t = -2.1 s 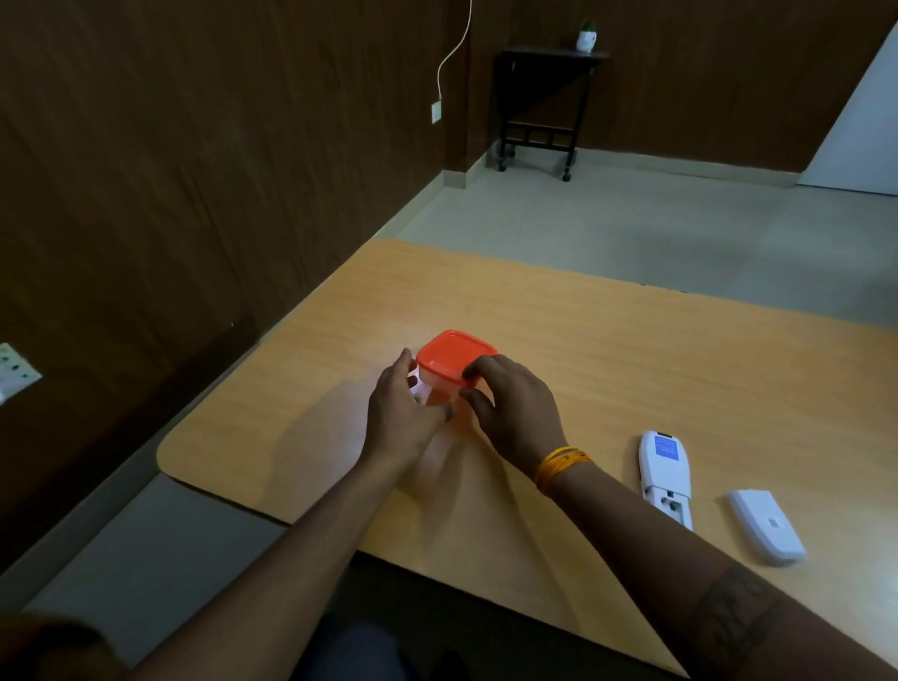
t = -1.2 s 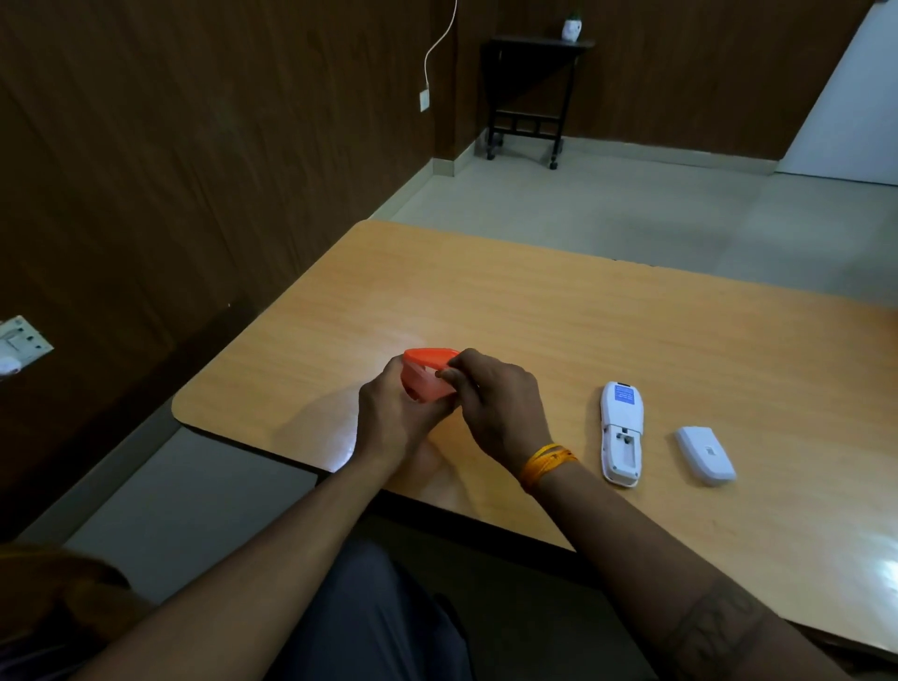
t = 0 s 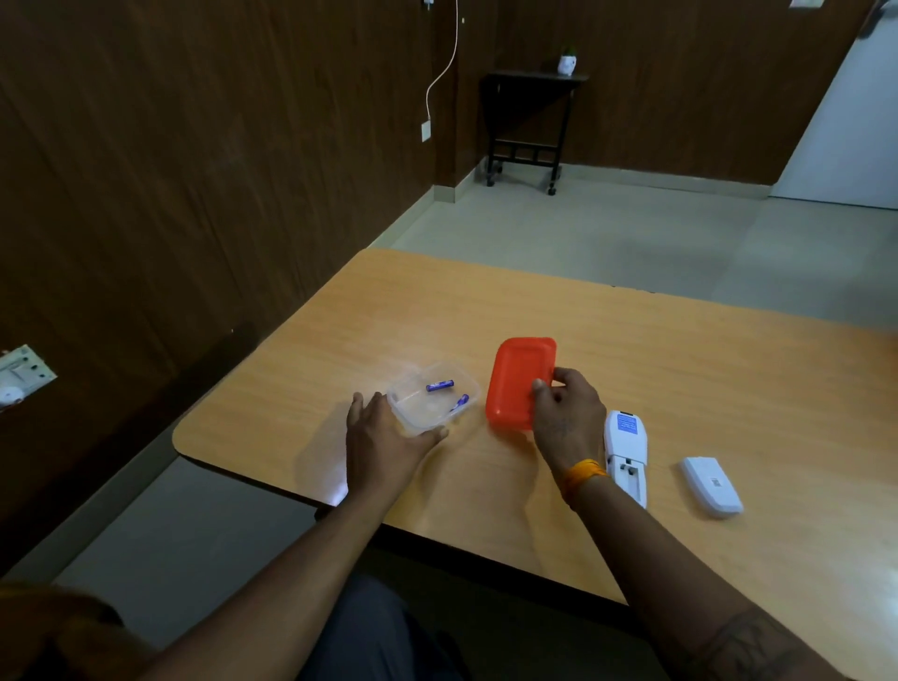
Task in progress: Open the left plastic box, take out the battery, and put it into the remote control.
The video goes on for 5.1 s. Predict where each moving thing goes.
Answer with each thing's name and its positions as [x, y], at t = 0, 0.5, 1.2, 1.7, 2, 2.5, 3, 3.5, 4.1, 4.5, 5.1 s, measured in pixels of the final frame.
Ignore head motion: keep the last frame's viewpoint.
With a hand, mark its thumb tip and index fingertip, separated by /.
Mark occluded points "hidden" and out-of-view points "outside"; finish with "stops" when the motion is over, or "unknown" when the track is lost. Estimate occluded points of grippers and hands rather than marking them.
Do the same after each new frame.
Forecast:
red rectangular lid: [521, 382] [503, 435] stops
blue battery: [439, 385] [439, 385] [429, 378] [421, 373] [489, 393] [671, 465] [632, 481] [615, 482] hidden hidden hidden
white remote control: [627, 458] [627, 458] [627, 458] [627, 458] [627, 458] [627, 458] [625, 460] [629, 457] [632, 460] [620, 488] [620, 488]
left hand: [448, 432]/[397, 407] [436, 439]/[373, 400] [437, 435]/[372, 393] [434, 437]/[370, 396] [425, 425]/[366, 380] [620, 496]/[583, 445] [634, 510]/[613, 478] [615, 501]/[609, 480] [605, 502]/[591, 472] [476, 481]/[454, 469] [412, 461]/[371, 419]
right hand: [543, 376]/[548, 369] [528, 426]/[540, 424] [439, 384]/[434, 378] [429, 378]/[428, 375] [492, 397]/[496, 381] [679, 450]/[681, 447] [631, 465]/[644, 466] [622, 474]/[630, 473] [629, 468]/[636, 468] [528, 413]/[532, 407] [458, 382]/[437, 390]

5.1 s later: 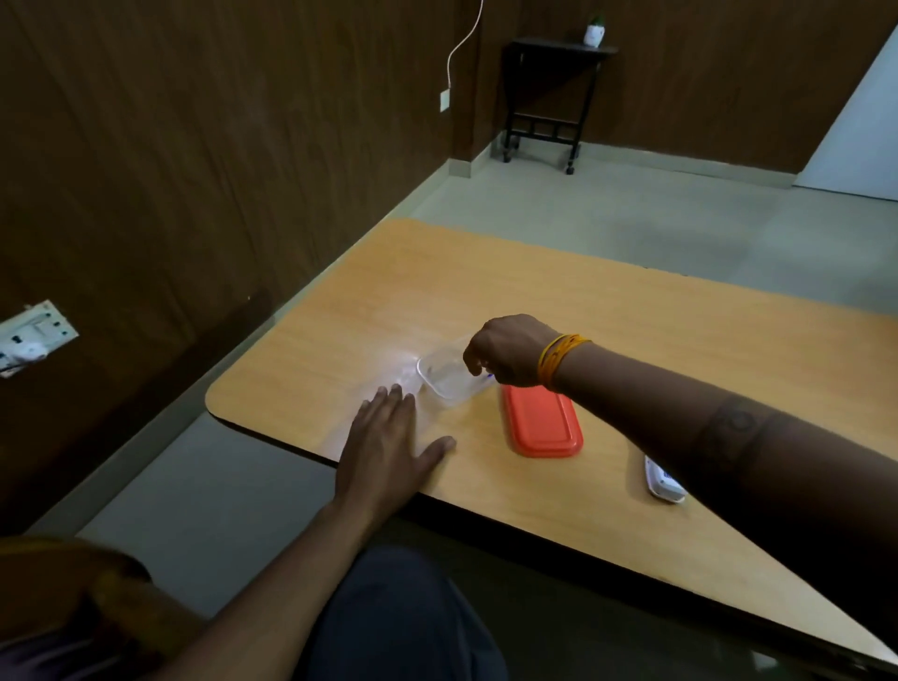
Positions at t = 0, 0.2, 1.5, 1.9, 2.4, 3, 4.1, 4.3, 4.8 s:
blue battery: hidden hidden [592, 382] [712, 443] [680, 463] [681, 460] [681, 466] hidden hidden
white remote control: [664, 480] [664, 480] [664, 480] [690, 451] [683, 445] [681, 444] [677, 448] [674, 441] [671, 439]
white remote back cover: [757, 467] [757, 467] [757, 467] [757, 467] [757, 467] [757, 467] [736, 462] [698, 473] [677, 464]
left hand: [451, 433]/[406, 390] [449, 433]/[406, 392] [571, 485]/[536, 467] [690, 505]/[670, 458] [686, 494]/[666, 439] [687, 495]/[659, 436] [672, 507]/[666, 415] [671, 487]/[663, 416] [653, 486]/[660, 413]
right hand: [498, 356]/[474, 364] [492, 369]/[478, 371] [600, 365]/[598, 365] [717, 437]/[731, 440] [679, 478]/[696, 479] [672, 481]/[699, 464] [727, 465]/[751, 451] [682, 466]/[700, 446] [664, 467]/[681, 447]

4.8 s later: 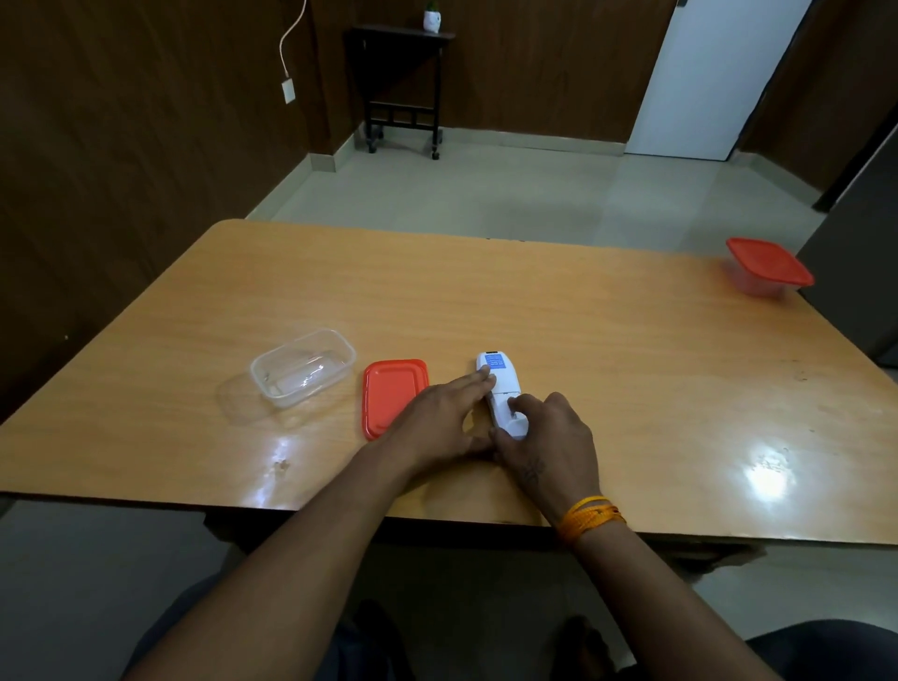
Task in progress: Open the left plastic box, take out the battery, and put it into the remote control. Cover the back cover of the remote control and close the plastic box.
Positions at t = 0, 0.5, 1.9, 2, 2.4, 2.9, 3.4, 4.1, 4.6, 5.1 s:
clear plastic box: [303, 368] [303, 368] [303, 368] [303, 368] [303, 368] [303, 368] [303, 368] [303, 368] [306, 394] hidden
red rectangular lid: [394, 395] [394, 395] [394, 395] [394, 395] [394, 395] [398, 401] [395, 386] [316, 342] [303, 363] [313, 372]
white remote control: [501, 393] [499, 390] [524, 386] [523, 387] [520, 372] [522, 385] stops
left hand: [492, 440]/[492, 371] [491, 442]/[492, 372] [526, 442]/[494, 378] [524, 444]/[493, 378] [456, 404]/[427, 373] [390, 424]/[364, 414] [374, 360]/[369, 389] [264, 336]/[259, 342] [251, 370]/[252, 378] [271, 344]/[284, 374]
right hand: [496, 420]/[511, 398] [496, 413]/[511, 406] [545, 393]/[546, 404] [545, 392]/[549, 401] [492, 390]/[507, 382] [413, 397]/[431, 410] [404, 382]/[411, 386] [368, 325]/[372, 317] [347, 343]/[346, 336] [344, 337]/[335, 335]

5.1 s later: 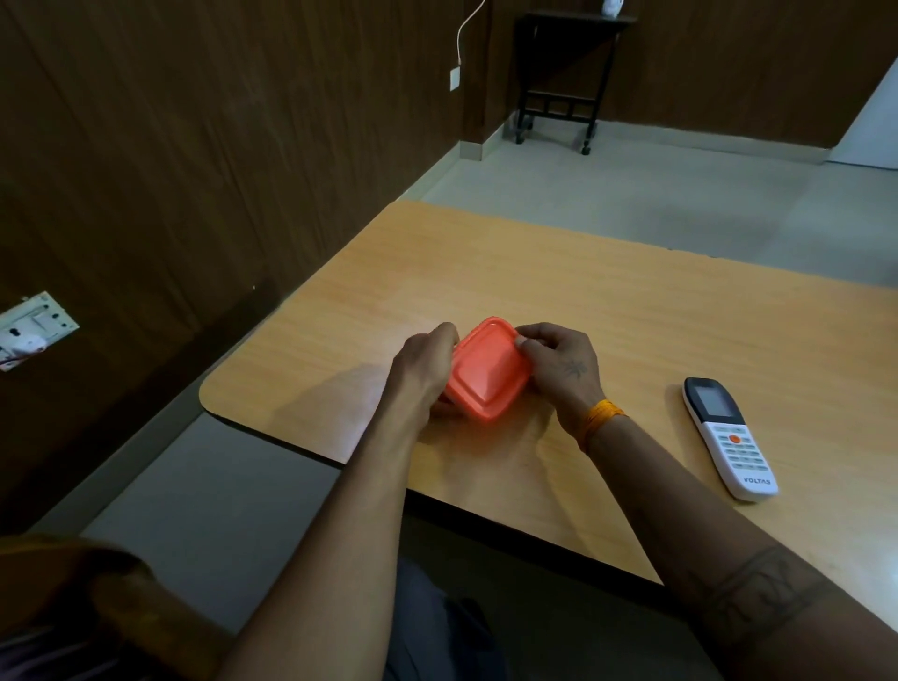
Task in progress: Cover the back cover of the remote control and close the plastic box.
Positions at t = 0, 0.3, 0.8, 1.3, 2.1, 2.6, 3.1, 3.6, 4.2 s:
red rectangular lid: [488, 368] [492, 376] [487, 364] [412, 366] [252, 356] stops
white remote control: [730, 438] [730, 438] [730, 438] [730, 438] [730, 438] [730, 438] [730, 438] [730, 439] [687, 384]
left hand: [456, 332]/[461, 364] [468, 314]/[470, 361] [459, 296]/[467, 352] [377, 350]/[379, 363] [216, 355]/[213, 345] [207, 296]/[204, 289] [497, 323]/[507, 329] [724, 434]/[724, 444] [686, 402]/[688, 380]
right hand: [520, 336]/[511, 332] [512, 317]/[501, 360] [516, 300]/[494, 359] [456, 314]/[458, 348] [274, 378]/[273, 370] [312, 327]/[305, 340] [564, 343]/[539, 358] [783, 456]/[777, 463] [720, 405]/[710, 407]

